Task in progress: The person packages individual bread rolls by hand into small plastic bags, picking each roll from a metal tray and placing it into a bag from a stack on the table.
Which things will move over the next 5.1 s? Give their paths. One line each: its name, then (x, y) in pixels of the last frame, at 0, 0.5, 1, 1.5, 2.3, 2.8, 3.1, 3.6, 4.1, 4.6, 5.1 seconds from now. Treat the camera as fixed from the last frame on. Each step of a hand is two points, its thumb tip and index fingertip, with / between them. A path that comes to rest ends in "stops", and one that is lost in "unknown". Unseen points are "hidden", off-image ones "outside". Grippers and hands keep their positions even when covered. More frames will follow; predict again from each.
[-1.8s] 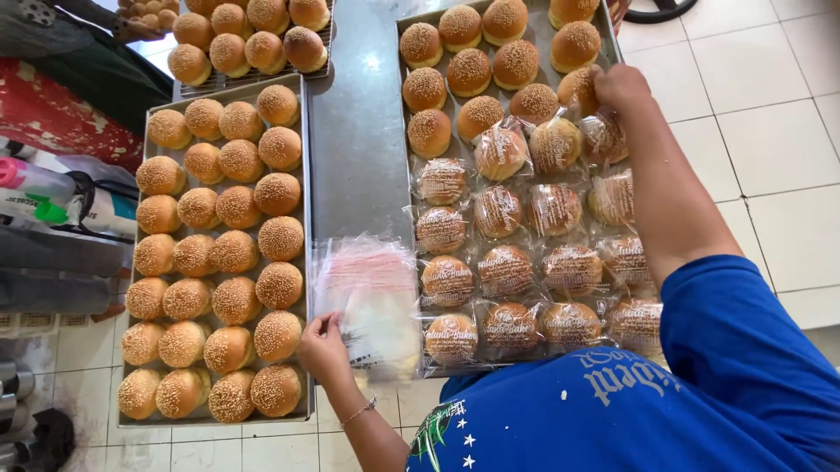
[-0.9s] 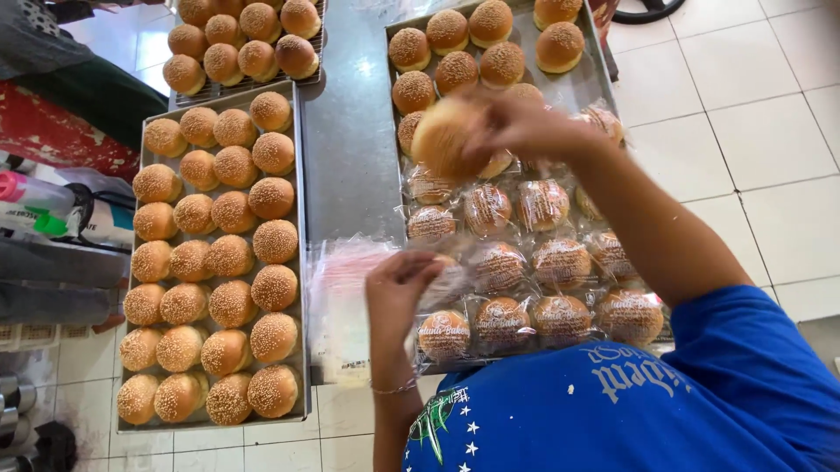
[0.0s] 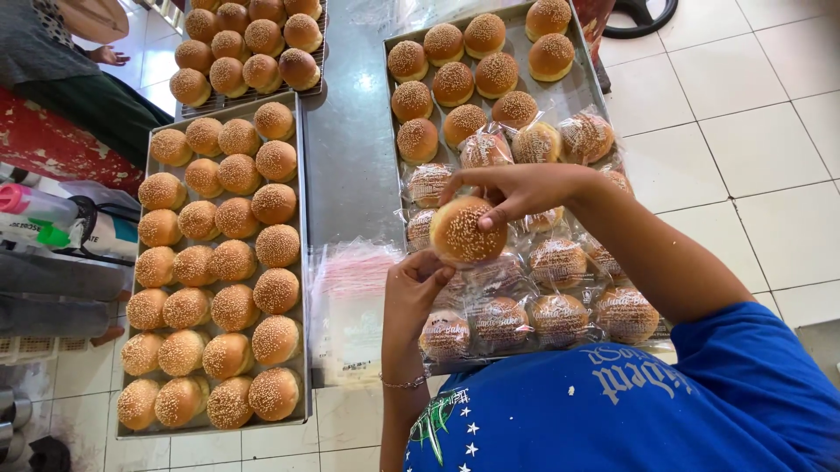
sesame bread roll: (469, 231) (466, 256) (475, 263) (478, 262) (486, 260) (442, 235) (458, 238) (476, 233) (495, 252) (496, 231) (563, 85)
clear printed plastic bag: (472, 270) (472, 267) (476, 264) (478, 261) (486, 260) (443, 236) (458, 238) (476, 234) (495, 253) (496, 232) (563, 84)
clear printed plastic bag: hidden hidden hidden hidden hidden hidden hidden hidden (364, 293) (364, 293) (377, 308)
left hand: (458, 270)/(453, 261) (435, 251)/(446, 242) (425, 235)/(445, 231) (427, 227)/(434, 226) (469, 244)/(461, 248) (393, 236)/(397, 240) (407, 230)/(412, 235) (427, 226)/(431, 239) (461, 262)/(447, 256) (390, 260)/(371, 255) (340, 310)/(337, 312)
right hand: (478, 226)/(443, 201) (471, 236)/(452, 228) (465, 259)/(474, 254) (476, 241)/(479, 239) (469, 252)/(472, 252) (556, 173)/(557, 174) (471, 216)/(469, 211) (505, 224)/(510, 214) (550, 251)/(537, 240) (515, 239)/(515, 228) (570, 84)/(583, 59)

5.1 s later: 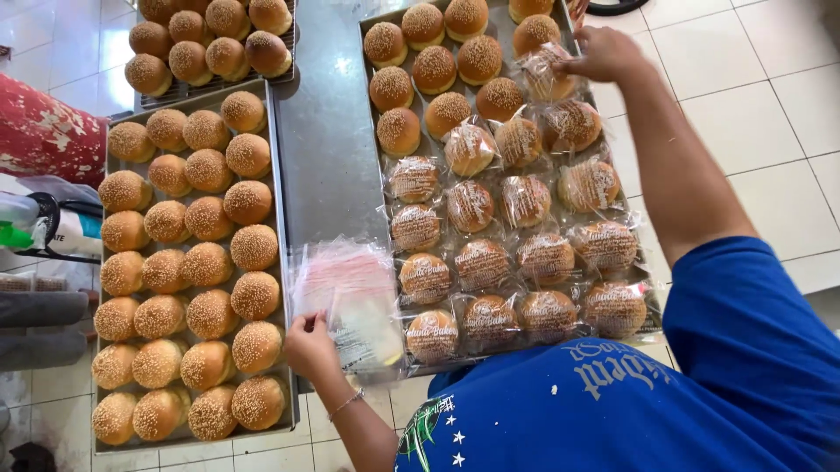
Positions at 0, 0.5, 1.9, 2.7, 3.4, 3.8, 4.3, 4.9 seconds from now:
sesame bread roll: (500, 100) (495, 98) (492, 207) (462, 214) (461, 297) (446, 301) (421, 276) (427, 291)
clear printed plastic bag: (357, 319) (356, 322) (459, 271) (445, 279) (463, 292) (451, 288) (431, 266) (438, 279)
left hand: (321, 316)/(318, 318) (334, 325)/(327, 334) (445, 250)/(432, 244) (437, 256)/(424, 251) (447, 280)/(443, 256) (421, 250)/(433, 246) (410, 248)/(420, 244) (416, 251)/(406, 241)
right hand: (554, 71)/(568, 45) (495, 85)/(506, 91) (458, 154)/(431, 164) (464, 144)/(447, 124) (461, 248)/(435, 234) (448, 259)/(451, 255) (460, 211)/(459, 235) (423, 236)/(429, 241)

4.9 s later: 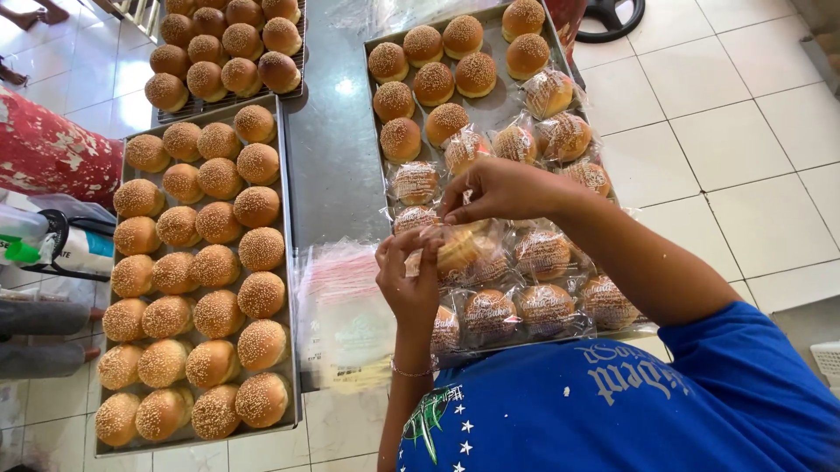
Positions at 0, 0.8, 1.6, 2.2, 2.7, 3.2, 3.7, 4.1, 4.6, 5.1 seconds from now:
sesame bread roll: (459, 253) (471, 262) (465, 230) (481, 256) (467, 195) (505, 95) stops
sesame bread roll: (448, 125) (448, 125) (448, 125) (448, 125) (448, 125) (448, 125) (448, 124) (448, 112) (426, 180) (462, 235)
clear printed plastic bag: (465, 252) (475, 262) (464, 230) (484, 258) (466, 197) (505, 94) stops
clear printed plastic bag: hidden hidden hidden (371, 293) (371, 293) (368, 300) (365, 303) (364, 296) (448, 249) (472, 267)
left hand: (437, 237)/(427, 228) (456, 242)/(448, 247) (417, 224)/(415, 228) (447, 279)/(446, 290) (355, 284)/(328, 287) (350, 317)/(322, 328) (309, 323)/(302, 312) (333, 324)/(329, 325) (446, 266)/(424, 258) (460, 279)/(441, 252)
right hand: (445, 220)/(449, 226) (454, 251)/(460, 252) (469, 207)/(470, 204) (516, 281)/(524, 274) (480, 208)/(468, 189) (493, 87)/(506, 70) (447, 106)/(463, 117) (446, 108)/(460, 105) (429, 171)/(414, 151) (459, 233)/(446, 219)

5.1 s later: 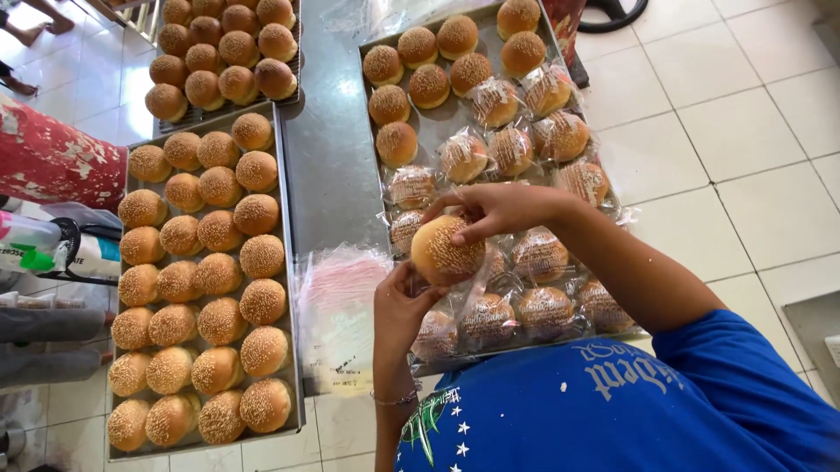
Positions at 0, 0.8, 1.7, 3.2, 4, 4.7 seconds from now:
sesame bread roll: (448, 249) (444, 276) (451, 274) (430, 236) (428, 243) (432, 121)
clear printed plastic bag: (450, 288) (445, 279) (452, 274) (430, 238) (425, 244) (431, 122)
left hand: (450, 290)/(431, 263) (410, 253)/(421, 247) (438, 257)/(429, 258) (389, 244)/(384, 251) (400, 242)/(383, 243) (328, 304)/(292, 322)
right hand: (443, 248)/(433, 232) (450, 265)/(433, 263) (440, 260)/(436, 258) (461, 217)/(461, 212) (439, 266)/(430, 236) (425, 118)/(424, 93)

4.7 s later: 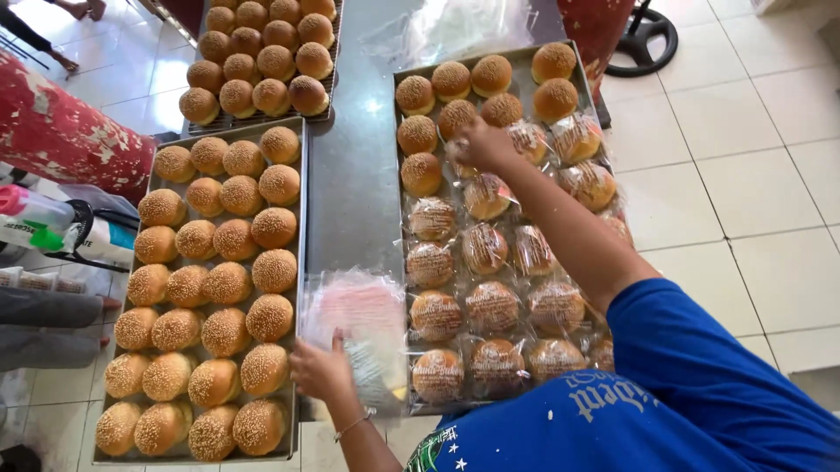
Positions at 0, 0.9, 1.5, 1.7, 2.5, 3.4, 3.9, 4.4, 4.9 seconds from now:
sesame bread roll: (421, 173) (421, 165) (430, 255) (452, 252) (467, 278) (456, 308) (459, 320) (451, 317) (471, 317)
clear printed plastic bag: (360, 336) (359, 335) (444, 344) (452, 331) (453, 330) (457, 325) (460, 321) (452, 316) (473, 318)
left hand: (338, 330)/(301, 343) (319, 331)/(317, 323) (426, 313)/(418, 294) (434, 299)/(432, 296) (435, 298)/(421, 301) (441, 308)/(434, 285) (433, 287)/(435, 282) (428, 289)/(426, 290) (450, 293)/(441, 297)
right hand: (459, 153)/(460, 127) (415, 162)/(431, 164) (428, 249)/(418, 216) (449, 240)/(445, 217) (472, 249)/(451, 238) (464, 290)/(452, 274) (455, 301)/(456, 310) (471, 254)/(469, 268) (452, 312)/(451, 306)

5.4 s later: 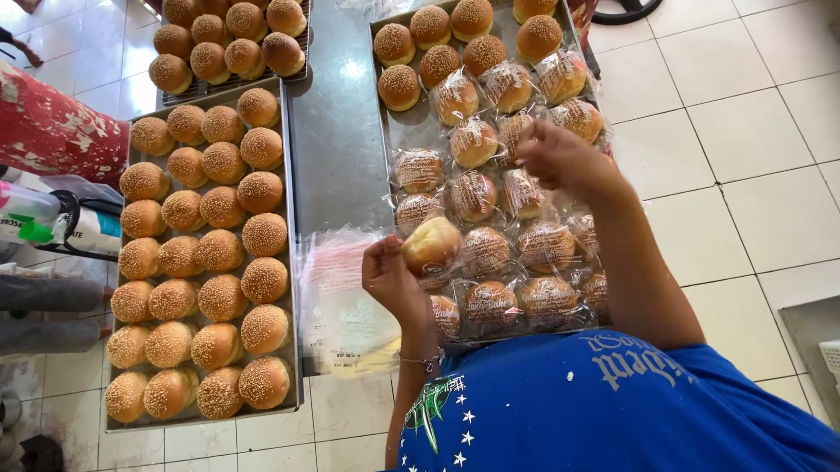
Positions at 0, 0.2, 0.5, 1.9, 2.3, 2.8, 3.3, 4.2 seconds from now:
sesame bread roll: (432, 245) (439, 237) (441, 231) (444, 230) (448, 239) (411, 124) stops
sesame bread roll: (538, 38) (538, 38) (538, 38) (538, 38) (538, 38) (538, 38) (538, 38) (515, 8)
clear printed plastic bag: (433, 248) (439, 239) (441, 232) (444, 231) (448, 240) (409, 124) stops
clear printed plastic bag: hidden hidden hidden hidden (353, 288) (353, 288) (358, 300) (382, 223)
left hand: (393, 232)/(396, 242) (404, 228)/(404, 237) (406, 224)/(407, 233) (409, 228)/(408, 247) (418, 246)/(413, 255) (345, 291)/(316, 295) (335, 321)/(326, 325) (388, 249)/(378, 248)
right hand: (530, 146)/(521, 145) (456, 224)/(455, 214) (467, 205)/(471, 202) (480, 205)/(480, 219) (477, 229)/(483, 222) (417, 117)/(428, 131) (426, 86)/(422, 88) (510, 27)/outside

